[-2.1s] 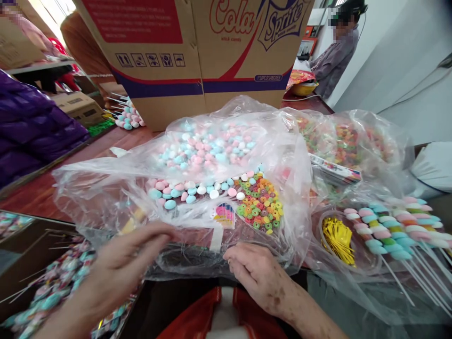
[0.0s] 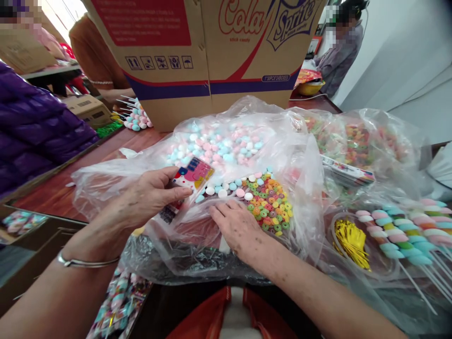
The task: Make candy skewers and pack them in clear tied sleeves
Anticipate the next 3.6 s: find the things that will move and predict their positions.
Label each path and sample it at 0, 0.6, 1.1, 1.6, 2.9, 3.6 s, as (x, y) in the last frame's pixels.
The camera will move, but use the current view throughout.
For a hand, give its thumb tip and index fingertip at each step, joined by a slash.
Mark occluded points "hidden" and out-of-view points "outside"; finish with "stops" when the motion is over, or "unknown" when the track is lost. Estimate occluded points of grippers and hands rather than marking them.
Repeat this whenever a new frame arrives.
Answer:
stack of printed clear sleeves: (185, 184) (216, 202) (226, 212) (223, 214) (208, 213) (208, 213)
printed clear sleeve: hidden hidden hidden hidden (239, 222) (260, 222)
left hand: (196, 192)/(191, 189) (214, 212)/(212, 214) (217, 215)/(220, 215) (213, 209)/(218, 206) (252, 218)/(241, 228) (255, 222)/(253, 231)
right hand: (221, 223)/(214, 218) (232, 216)/(228, 215) (234, 216)/(229, 208) (241, 215)/(237, 210) (267, 212)/(280, 231) (277, 236)/(283, 221)

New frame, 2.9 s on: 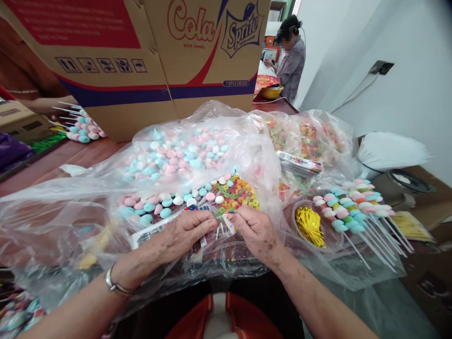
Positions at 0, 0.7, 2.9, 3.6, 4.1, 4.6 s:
printed clear sleeve: (205, 231) (225, 226) (224, 219) (219, 232) (224, 238) (223, 251)
pastel candy skewer: hidden hidden (368, 213) (267, 227) (258, 232) (246, 248)
left hand: (218, 224)/(209, 236) (222, 227)/(222, 237) (220, 225)/(228, 224) (218, 234)/(228, 238) (224, 237)/(223, 246) (241, 262)/(234, 257)
right hand: (231, 215)/(245, 232) (240, 237)/(245, 222) (394, 237)/(381, 232) (316, 231)/(304, 227) (301, 230)/(291, 229) (280, 239)/(272, 240)

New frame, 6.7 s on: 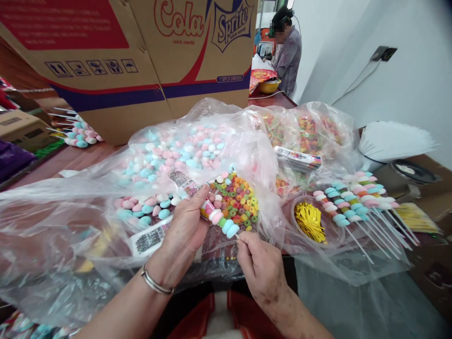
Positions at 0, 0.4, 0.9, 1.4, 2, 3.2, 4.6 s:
printed clear sleeve: (192, 192) (199, 190) (198, 191) (201, 194) (203, 193) (200, 202) (199, 199)
left hand: (212, 185)/(212, 194) (224, 193)/(222, 200) (197, 178)/(203, 181) (210, 181)/(209, 189) (202, 182)/(207, 185) (197, 180)/(200, 188) (206, 180)/(210, 186)
right hand: (244, 243)/(237, 243) (234, 239)/(230, 250) (239, 239)/(237, 254) (239, 243)/(232, 242) (235, 238)/(229, 243) stops

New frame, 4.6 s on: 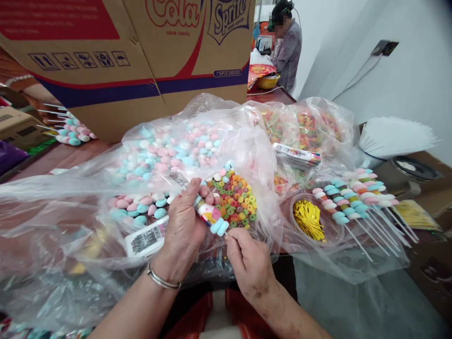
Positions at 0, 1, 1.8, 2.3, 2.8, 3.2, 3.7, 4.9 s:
printed clear sleeve: (195, 198) (199, 189) (208, 193) (182, 276) (212, 250) (230, 234) (226, 247) (238, 255)
pastel candy skewer: (208, 212) (201, 193) (211, 195) (188, 272) (217, 246) (234, 230) (227, 245) (239, 254)
left hand: (201, 179)/(206, 185) (227, 202)/(236, 213) (250, 251)/(252, 251) (230, 250)/(230, 262) (227, 251)/(246, 252) (242, 235)/(245, 235) (248, 220)/(244, 235) (258, 227)/(256, 243)
right hand: (231, 238)/(225, 244) (227, 229)/(221, 240) (234, 210)/(230, 217) (225, 255)/(223, 257) (243, 253)/(252, 264) (301, 209)/(297, 218) (321, 212)/(315, 214) (263, 219)/(258, 222)

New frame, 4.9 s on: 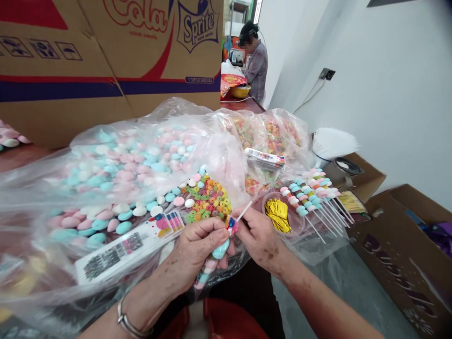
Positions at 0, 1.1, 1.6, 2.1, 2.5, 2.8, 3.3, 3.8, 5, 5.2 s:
printed clear sleeve: (212, 261) (205, 261) (192, 273) (216, 205) (161, 203) (179, 204) hidden hidden hidden hidden
pastel candy skewer: (213, 259) (206, 258) (195, 271) (218, 203) (163, 205) (180, 206) hidden hidden hidden hidden
gold twist tie: hidden hidden hidden (223, 207) (188, 235) (177, 236) hidden hidden hidden hidden
left hand: (230, 229)/(229, 245) (225, 224)/(216, 230) (227, 256)/(232, 254) (223, 232)/(229, 218) (101, 191)/(167, 202) (164, 207)/(189, 219) unknown
right hand: (236, 221)/(231, 225) (225, 236)/(222, 235) (227, 253)/(220, 249) (230, 200)/(226, 205) (200, 225)/(194, 234) (188, 231)/(185, 239) (174, 270)/(169, 286) (182, 268)/(178, 283) (190, 249)/(180, 245) (179, 230)/(169, 222)

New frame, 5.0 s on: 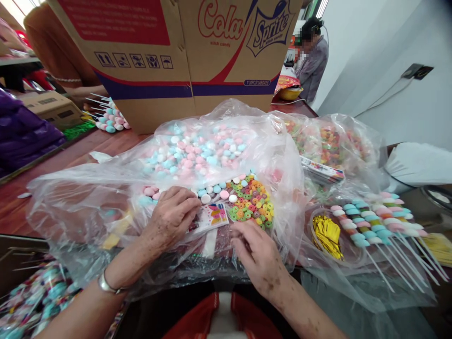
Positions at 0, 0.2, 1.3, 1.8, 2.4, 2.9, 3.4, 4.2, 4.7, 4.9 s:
printed clear sleeve: (210, 217) (216, 214) (232, 219) (234, 218) (235, 217) (228, 225) (228, 224) (232, 240) (237, 234) (245, 243)
pastel candy skewer: hidden hidden hidden hidden (400, 213) (286, 220) (280, 228) (268, 240) (257, 239) (252, 244)
left hand: (200, 206)/(203, 208) (208, 209)/(211, 212) (229, 217)/(229, 226) unknown
right hand: (237, 237)/(228, 231) (230, 218)/(222, 208) (247, 214)/(249, 223) (372, 228)/(362, 221) (421, 256)/(409, 247) (340, 241)/(328, 235) (336, 250)/(320, 242) (315, 247)/(302, 247) (299, 250)/(288, 251) (279, 255)/(271, 261)

